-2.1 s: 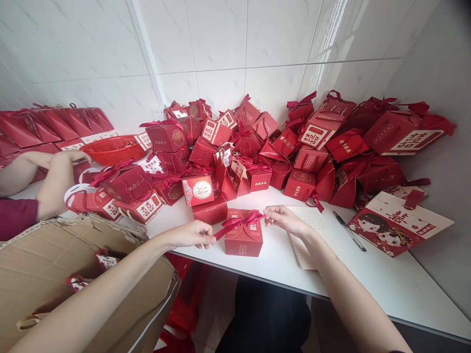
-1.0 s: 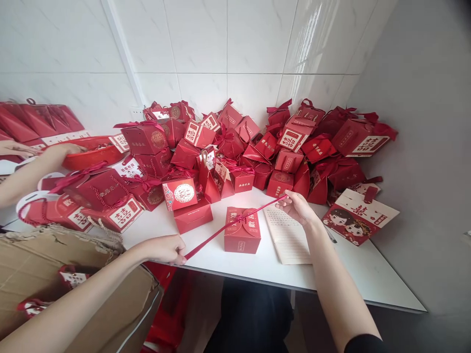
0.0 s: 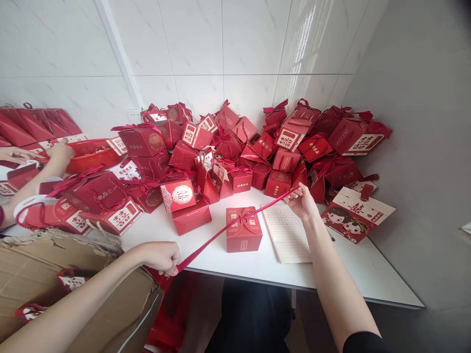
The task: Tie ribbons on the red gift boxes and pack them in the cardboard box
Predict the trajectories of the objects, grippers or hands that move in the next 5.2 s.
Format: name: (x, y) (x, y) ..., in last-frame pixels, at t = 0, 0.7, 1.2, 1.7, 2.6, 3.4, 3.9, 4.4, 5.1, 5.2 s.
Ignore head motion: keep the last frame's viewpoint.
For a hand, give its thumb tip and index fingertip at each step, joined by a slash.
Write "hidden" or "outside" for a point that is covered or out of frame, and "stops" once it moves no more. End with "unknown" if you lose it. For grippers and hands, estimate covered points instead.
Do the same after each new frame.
small red gift box with gold lettering: (244, 230) (247, 231) (247, 231) (247, 233) (207, 272) (195, 293) (198, 284) (214, 261) stops
red satin ribbon: (242, 218) (244, 219) (245, 220) (245, 221) (209, 233) (198, 269) (219, 283) (226, 258) (216, 255) (216, 255)
left hand: (175, 278)/(167, 273) (171, 285)/(167, 285) (173, 291)/(167, 289) (175, 296)/(168, 289) (66, 155)/(53, 174) (117, 191)/(101, 203) (154, 195)/(152, 189) (213, 248)/(205, 245) (208, 251)/(205, 243) (208, 249)/(206, 242)
right hand: (297, 180)/(303, 192) (298, 178)/(301, 191) (299, 177)/(301, 192) (302, 176)/(304, 192) (305, 127)/(309, 150) (271, 182)/(284, 196) outside (219, 240)/(215, 243) (221, 238)/(218, 241) (222, 237)/(219, 239)

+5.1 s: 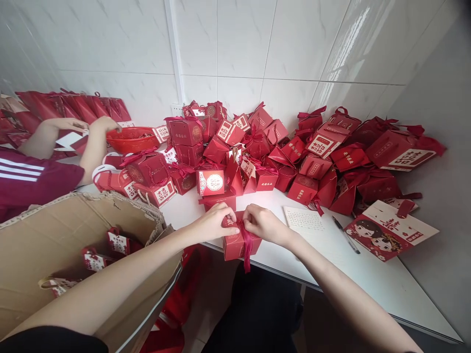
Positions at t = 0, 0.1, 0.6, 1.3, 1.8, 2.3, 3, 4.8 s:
red satin ribbon: (245, 235) (245, 235) (244, 235) (242, 233) (240, 238) (240, 238) (240, 239) (240, 226)
left hand: (237, 231)/(234, 225) (237, 229)/(235, 224) (235, 220)/(234, 224) (236, 222)/(235, 222) (233, 226)/(233, 225) (233, 227)/(233, 224) (233, 227)/(235, 224) (231, 216)/(229, 213)
right hand: (249, 223)/(246, 225) (249, 222)/(248, 223) (245, 221)/(247, 224) (244, 222)/(244, 224) (238, 223)/(242, 229) stops

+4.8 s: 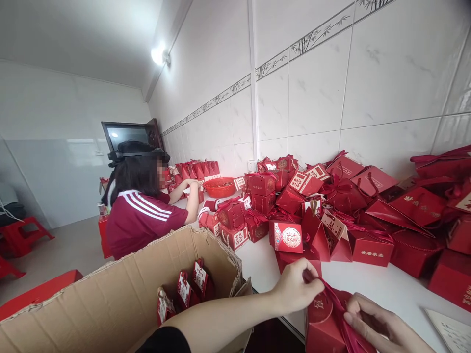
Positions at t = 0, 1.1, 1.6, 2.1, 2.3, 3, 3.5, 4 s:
small red gift box with gold lettering: (333, 326) (327, 311) (328, 316) (332, 323) (329, 319) (329, 316) (333, 321) (332, 319)
red satin ribbon: (339, 308) (377, 295) (432, 313) (444, 332) (440, 329) (412, 320) outside outside
left hand: (319, 285)/(316, 279) (297, 261)/(295, 254) (292, 272)/(300, 269) (311, 282)/(301, 284) (307, 267)/(294, 275) (285, 238)/(276, 245) (309, 271)/(302, 278) (308, 276)/(300, 280)

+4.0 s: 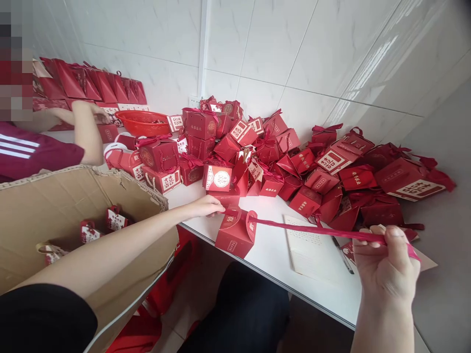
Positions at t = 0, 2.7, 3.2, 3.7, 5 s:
small red gift box with gold lettering: (236, 232) (233, 236) (234, 236) (243, 229) (246, 225)
red satin ribbon: (316, 230) (249, 184) (247, 181) (252, 185) (250, 189)
left hand: (226, 209)/(219, 212) (254, 177)/(246, 183) (251, 175)/(246, 178) (253, 180)/(250, 183) (251, 178)/(248, 179)

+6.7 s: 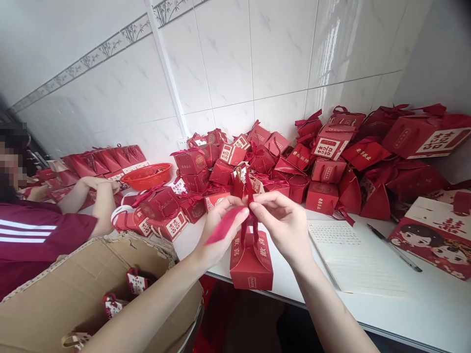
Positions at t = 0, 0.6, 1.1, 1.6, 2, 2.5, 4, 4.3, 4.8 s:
small red gift box with gold lettering: (252, 261) (253, 266) (251, 267) (246, 270) (248, 268) (251, 266) (254, 264) (254, 262) (253, 259)
red satin ribbon: (246, 206) (248, 213) (247, 203) (242, 204) (242, 210) (255, 238) (254, 251) stops
left hand: (247, 208)/(245, 209) (253, 214)/(251, 211) (251, 211)/(250, 210) (248, 208)/(248, 209) (234, 209)/(239, 209) (218, 230)/(213, 245) (237, 249)/(227, 260) (239, 265)/(233, 263) (235, 249)/(224, 259)
right hand: (251, 204)/(251, 204) (256, 200)/(258, 202) (253, 194)/(253, 193) (250, 186)/(252, 187) (269, 195)/(277, 199) (323, 226)/(330, 226) (266, 254)/(276, 263) stops

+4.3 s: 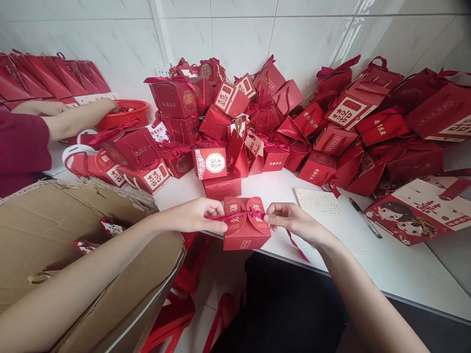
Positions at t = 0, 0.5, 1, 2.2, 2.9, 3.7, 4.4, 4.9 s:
left hand: (229, 226)/(222, 223) (227, 210)/(213, 219) (225, 221)/(204, 229) (233, 213)/(223, 218) (248, 202)/(246, 213) (246, 210)/(247, 211) (250, 210)/(248, 220) (250, 202)/(249, 213)
right hand: (262, 218)/(269, 223) (262, 217)/(270, 223) (267, 215)/(276, 224) (245, 210)/(239, 212) (247, 210)/(243, 212) (249, 210)/(260, 209) (252, 210)/(256, 210) (257, 206)/(255, 205)

